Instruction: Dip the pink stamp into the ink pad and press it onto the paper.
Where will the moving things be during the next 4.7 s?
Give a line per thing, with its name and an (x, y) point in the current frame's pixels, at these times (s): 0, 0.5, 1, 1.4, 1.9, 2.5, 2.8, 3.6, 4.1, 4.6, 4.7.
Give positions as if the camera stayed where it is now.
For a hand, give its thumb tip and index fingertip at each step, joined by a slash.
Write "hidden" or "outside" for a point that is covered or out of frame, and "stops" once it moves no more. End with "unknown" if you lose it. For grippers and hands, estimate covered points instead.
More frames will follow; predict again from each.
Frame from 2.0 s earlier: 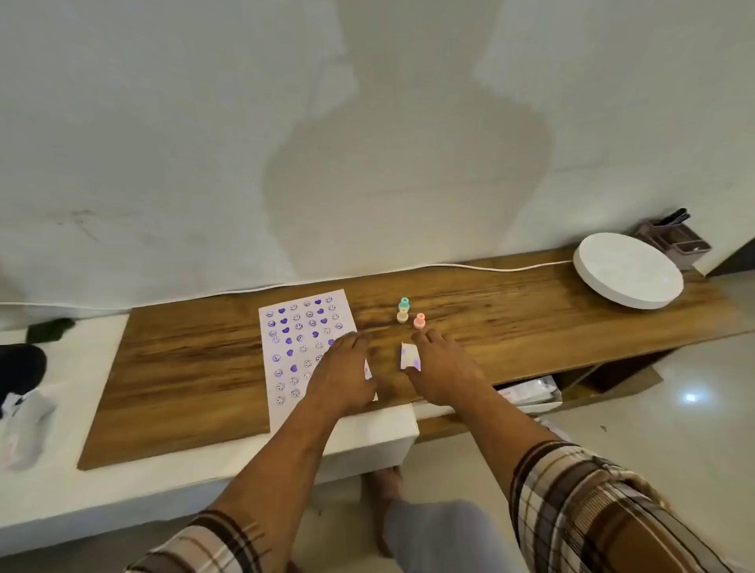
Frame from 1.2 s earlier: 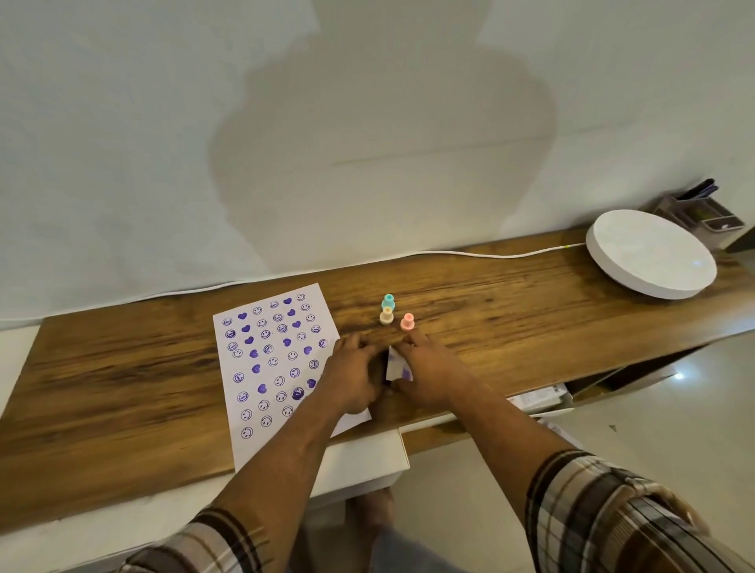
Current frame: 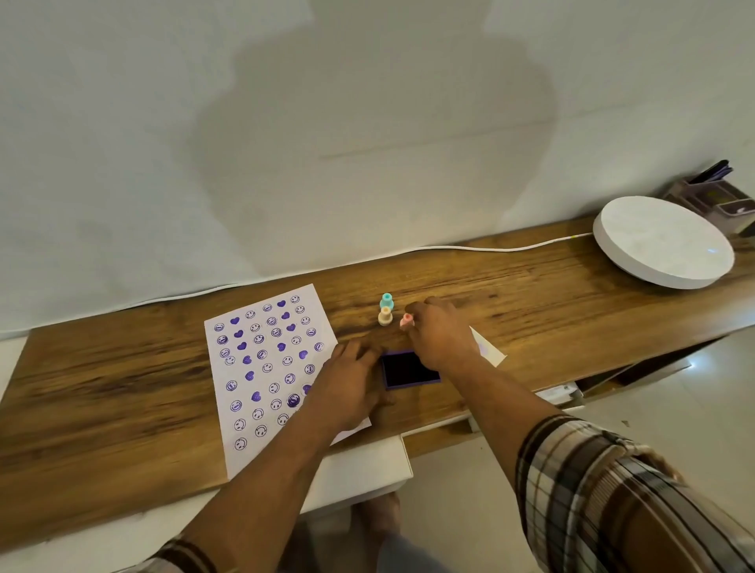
pink stamp: (406, 320) (412, 319) (407, 313) (379, 309) (366, 318) (416, 362) (410, 360) (411, 362) (410, 362) (364, 360) (337, 373)
small pink stamp cap: hidden hidden hidden hidden (349, 318) (374, 377) (374, 374) (375, 374) (376, 374) (225, 353) (201, 362)
left hand: (393, 394)/(381, 348) (374, 411)/(377, 360) (384, 369)/(365, 324) (375, 322)/(367, 299) (351, 326)/(350, 317) (358, 396)/(364, 369) (359, 394)/(363, 368) (363, 394)/(364, 366) (362, 395)/(367, 364) (225, 358)/(219, 351) (207, 369)/(196, 363)
right hand: (409, 325)/(408, 307) (418, 320)/(415, 309) (411, 312)/(414, 301) (385, 314)/(386, 302) (371, 323)/(371, 311) (414, 355)/(411, 352) (410, 354)/(408, 352) (418, 373)/(410, 351) (414, 376)/(407, 350) (364, 362)/(372, 346) (329, 381)/(339, 361)

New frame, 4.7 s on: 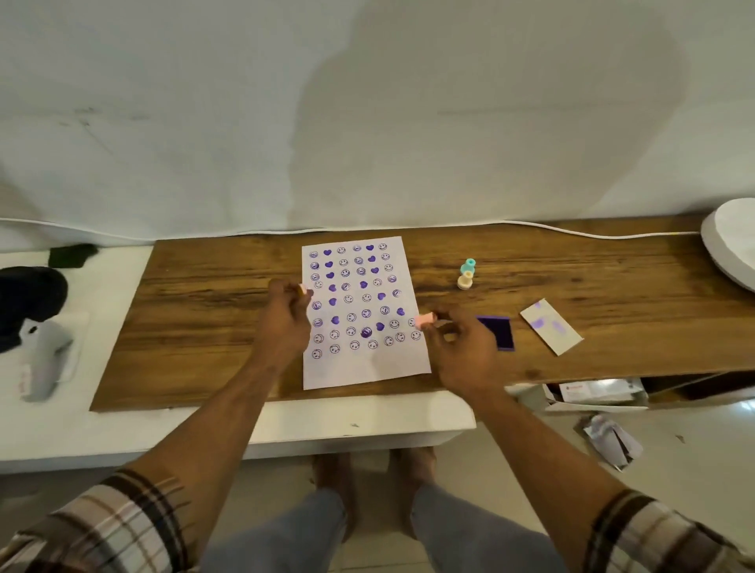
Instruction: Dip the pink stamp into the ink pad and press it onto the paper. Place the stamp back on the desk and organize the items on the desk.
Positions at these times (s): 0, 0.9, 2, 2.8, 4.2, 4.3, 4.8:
pink stamp: (425, 320) (319, 364) (386, 311) (408, 294) (489, 280) (501, 281) (501, 282)
small pink stamp cap: (302, 289) (304, 306) (308, 304) (387, 298) hidden hidden hidden
white ink-stained ink pad lid: (551, 326) (551, 326) (551, 326) (551, 326) (551, 326) (551, 326) (537, 305)
left hand: (306, 297)/(297, 290) (308, 311)/(299, 303) (311, 311)/(306, 302) (386, 308)/(384, 291) (442, 345)/(427, 302) (457, 357)/(441, 309) (466, 352)/(459, 306)
right hand: (417, 325)/(427, 310) (314, 368)/(316, 356) (382, 314)/(395, 311) (409, 300)/(417, 285) (492, 280)/(501, 270) (505, 282)/(511, 269) (523, 301)/(539, 274)

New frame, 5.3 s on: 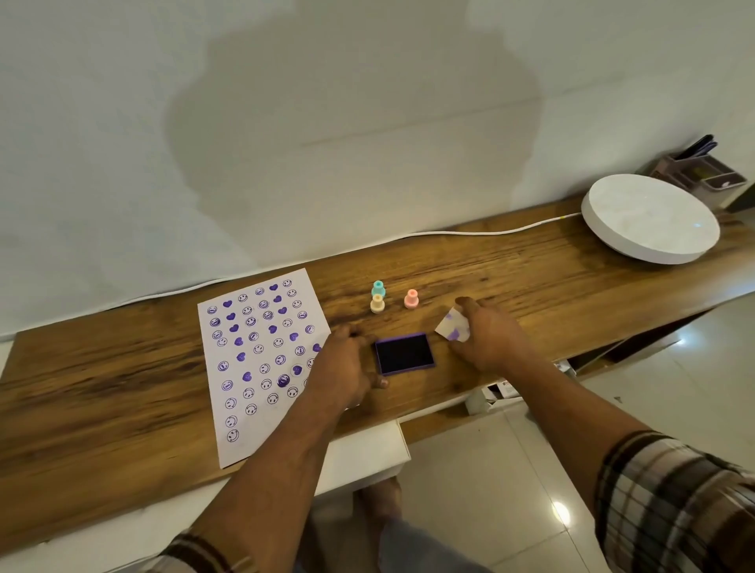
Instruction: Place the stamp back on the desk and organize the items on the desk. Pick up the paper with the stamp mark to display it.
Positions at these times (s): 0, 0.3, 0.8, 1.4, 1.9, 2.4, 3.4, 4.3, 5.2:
white ink-stained ink pad lid: (454, 326) (405, 338) (396, 354) (393, 355) (405, 352) stops
paper with purple stamp marks: (268, 358) (268, 358) (268, 358) (268, 358) (275, 355) (268, 362) outside hidden hidden
left hand: (387, 379)/(372, 332) (387, 381)/(370, 334) (389, 377)/(371, 335) (381, 371)/(371, 334) (261, 364)/(234, 348) (213, 363)/(221, 358) unknown
right hand: (452, 339)/(460, 297) (409, 357)/(395, 312) (401, 364)/(381, 326) (402, 369)/(373, 325) (323, 354)/(323, 323) (316, 365)/(322, 333) (208, 406)/(200, 414) unknown

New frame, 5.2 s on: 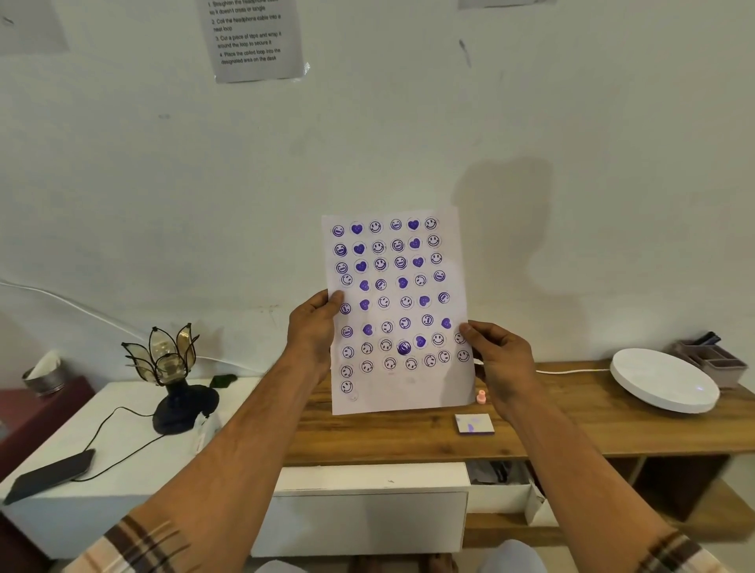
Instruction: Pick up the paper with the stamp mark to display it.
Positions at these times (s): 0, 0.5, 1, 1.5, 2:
paper with purple stamp marks: (398, 312) (401, 323) (396, 368) (393, 401) (395, 416)
left hand: (343, 297)/(349, 293) (347, 333)/(350, 333) (358, 374)/(356, 372) (363, 400)/(359, 399) (365, 416)/(360, 413)
right hand: (462, 328)/(461, 326) (454, 338)/(456, 337) (437, 373)/(440, 372) (425, 399)/(427, 400) (426, 413)/(431, 417)

